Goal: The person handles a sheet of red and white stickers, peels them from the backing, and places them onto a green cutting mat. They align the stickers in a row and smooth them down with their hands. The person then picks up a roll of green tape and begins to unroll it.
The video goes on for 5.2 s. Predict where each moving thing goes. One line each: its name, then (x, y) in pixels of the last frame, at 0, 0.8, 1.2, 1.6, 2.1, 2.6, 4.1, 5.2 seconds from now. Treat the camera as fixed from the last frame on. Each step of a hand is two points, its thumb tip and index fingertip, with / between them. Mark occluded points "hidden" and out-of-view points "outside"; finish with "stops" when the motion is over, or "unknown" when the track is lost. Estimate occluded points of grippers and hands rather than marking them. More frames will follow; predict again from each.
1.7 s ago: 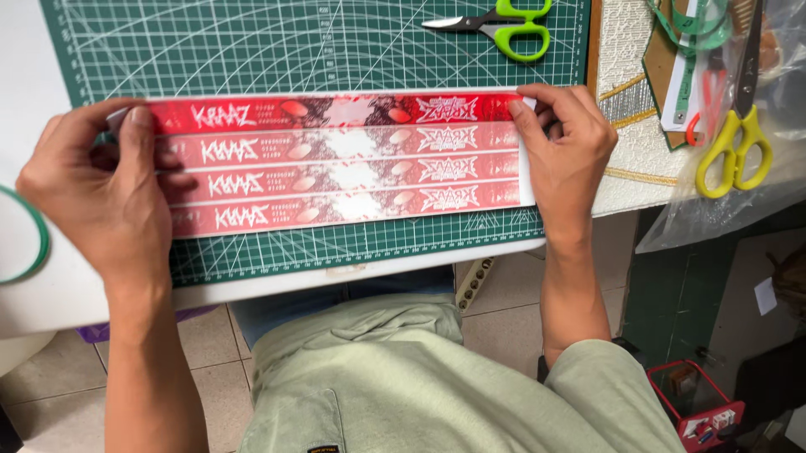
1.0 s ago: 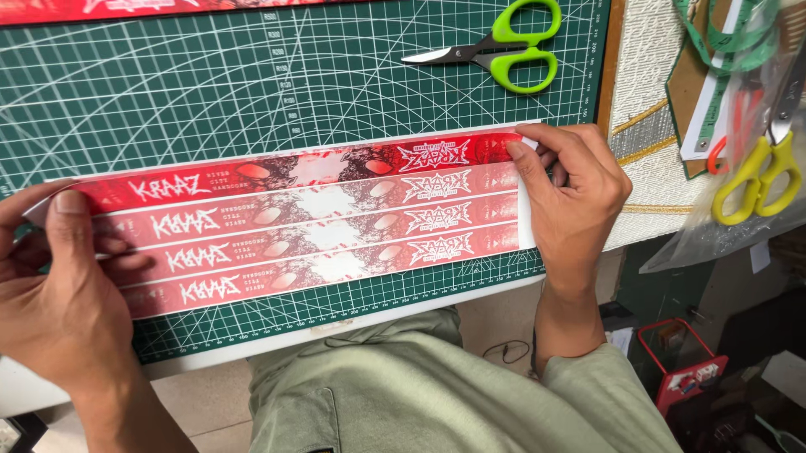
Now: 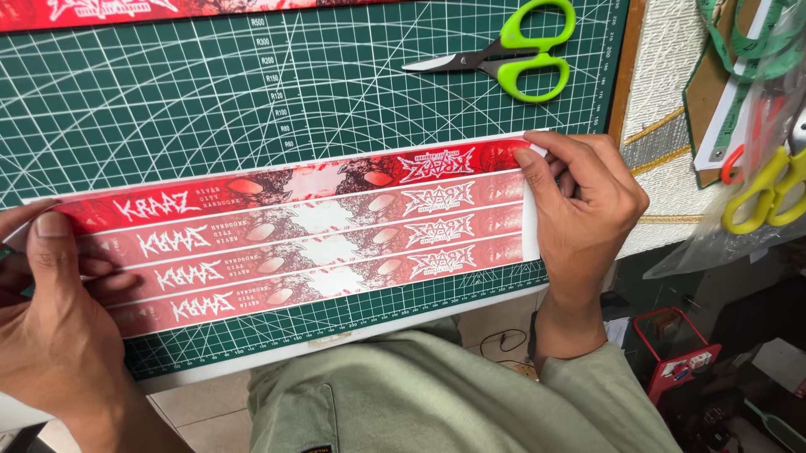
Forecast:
red printed KRAAZ strip: (296, 182) (297, 184) (295, 183) (299, 176) (318, 160) (319, 156) (315, 157) (317, 149)
left hand: (49, 224)/(61, 214) (44, 222)/(65, 212) (50, 225)/(65, 207) (52, 205)/(51, 201) (54, 193)/(53, 173) (52, 192)/(26, 171) (126, 224)/(46, 214) (235, 236)/(138, 176)
right hand: (517, 149)/(533, 132) (517, 146)/(534, 134) (517, 150)/(531, 143) (513, 191)/(516, 156) (504, 181)/(510, 145) (516, 176)/(517, 142) (505, 172)/(502, 139) (487, 172)/(499, 136)

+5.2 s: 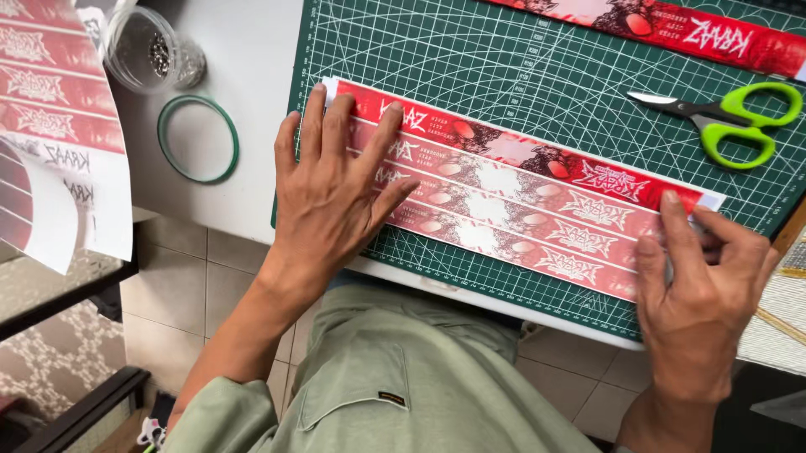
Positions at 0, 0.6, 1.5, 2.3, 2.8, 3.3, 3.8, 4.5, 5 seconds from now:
red printed KRAAZ strip: (508, 148) (498, 150) (497, 150) (494, 151) (494, 151) (498, 147) (497, 148) (487, 151) (487, 151)
left hand: (414, 183)/(388, 109) (456, 221)/(430, 128) (521, 259)/(521, 165) (509, 250)/(514, 171) (510, 253)/(515, 170) (512, 247)/(517, 165) (512, 251)/(517, 170) (503, 249)/(510, 171) (504, 252)/(510, 173)

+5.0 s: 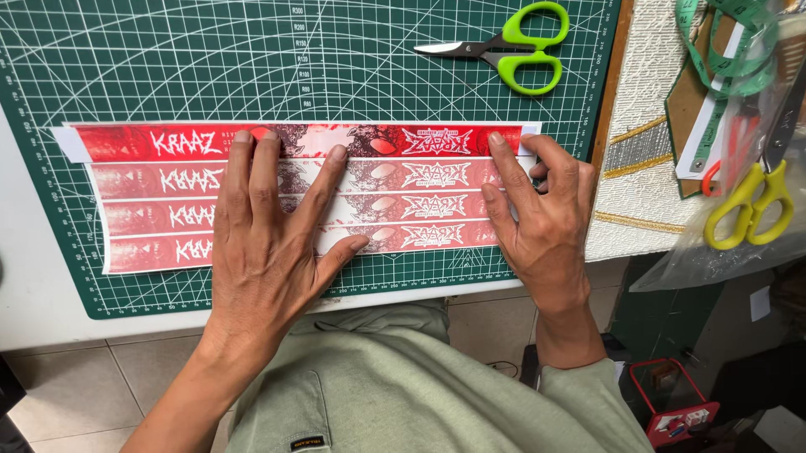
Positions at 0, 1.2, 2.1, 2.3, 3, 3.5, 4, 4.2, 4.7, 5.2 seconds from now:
red printed KRAAZ strip: (312, 140) (335, 127) (336, 129) (336, 129) (333, 129) (324, 127) (317, 116) (329, 113) (335, 121) (328, 116)
left hand: (371, 237)/(343, 157) (377, 231)/(326, 138) (226, 248)/(167, 140) (227, 247)/(167, 140) (230, 244)/(168, 142) (206, 197)/(155, 130) (233, 177)/(157, 127) (195, 145)/(170, 124) (170, 149)/(163, 119) (83, 150)/(68, 117)
right hand: (485, 183)/(494, 141) (488, 169)/(501, 137) (502, 175)/(512, 142) (503, 174)/(514, 141) (499, 177)/(508, 139) (504, 158)/(503, 126) (500, 137)/(506, 111) (482, 120)/(486, 94) (220, 127)/(181, 101) (211, 112)/(202, 95)

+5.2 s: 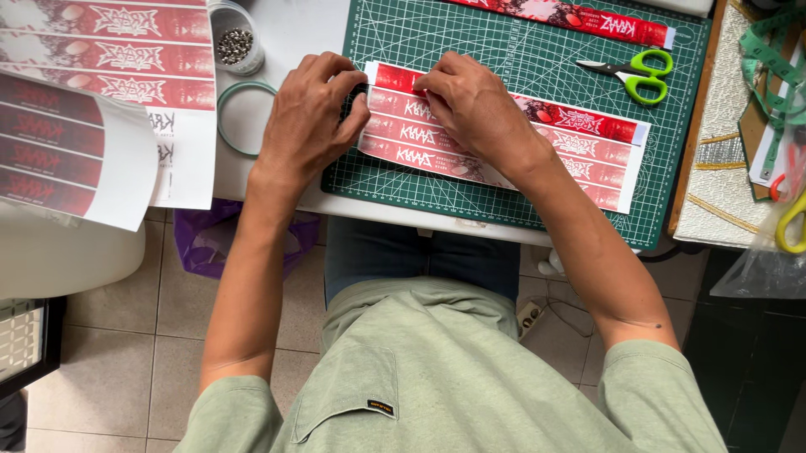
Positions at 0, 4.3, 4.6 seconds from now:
red printed KRAAZ strip: hidden (581, 59) (503, 48)
left hand: (368, 89)/(364, 72) outside outside
right hand: (423, 96)/(421, 86) (659, 178)/(597, 117) (633, 154)/(593, 147)

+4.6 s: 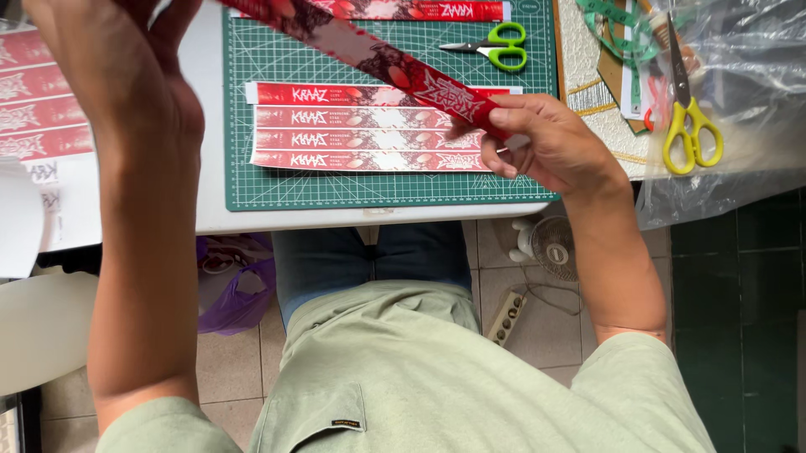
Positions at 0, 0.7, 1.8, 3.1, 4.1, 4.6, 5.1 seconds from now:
red printed KRAAZ strip: (338, 42) (397, 128) (385, 138) (384, 147) (392, 144) stops
left hand: outside (258, 114)/(262, 106) (262, 127)/(263, 126) (258, 143)/(255, 147) (266, 141)/(262, 134) (268, 137)/(263, 127) (269, 138)/(262, 126)
right hand: (500, 114)/(469, 118) (540, 127)/(547, 112) (513, 142)/(526, 135) (514, 154)/(529, 140) (521, 154)/(520, 143) (528, 156)/(526, 147) (530, 154)/(527, 147)

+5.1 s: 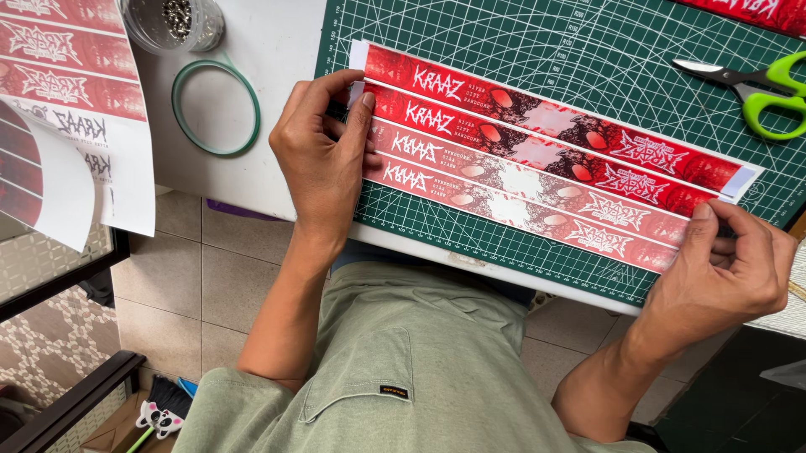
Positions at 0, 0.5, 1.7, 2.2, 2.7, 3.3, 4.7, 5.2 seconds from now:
left hand: (370, 96)/(366, 74) (362, 94)/(352, 63) (372, 93)/(361, 84) (517, 265)/(508, 148) (515, 296)/(522, 161) (516, 292)/(522, 159) (520, 276)/(523, 155) (459, 237)/(451, 123)
right hand: (708, 219)/(712, 209) (710, 219)/(713, 211) (707, 201)/(720, 190) (643, 210)/(659, 196) (572, 206)/(601, 179) (569, 205)/(599, 180) (577, 202)/(601, 178) (575, 194)/(602, 176)

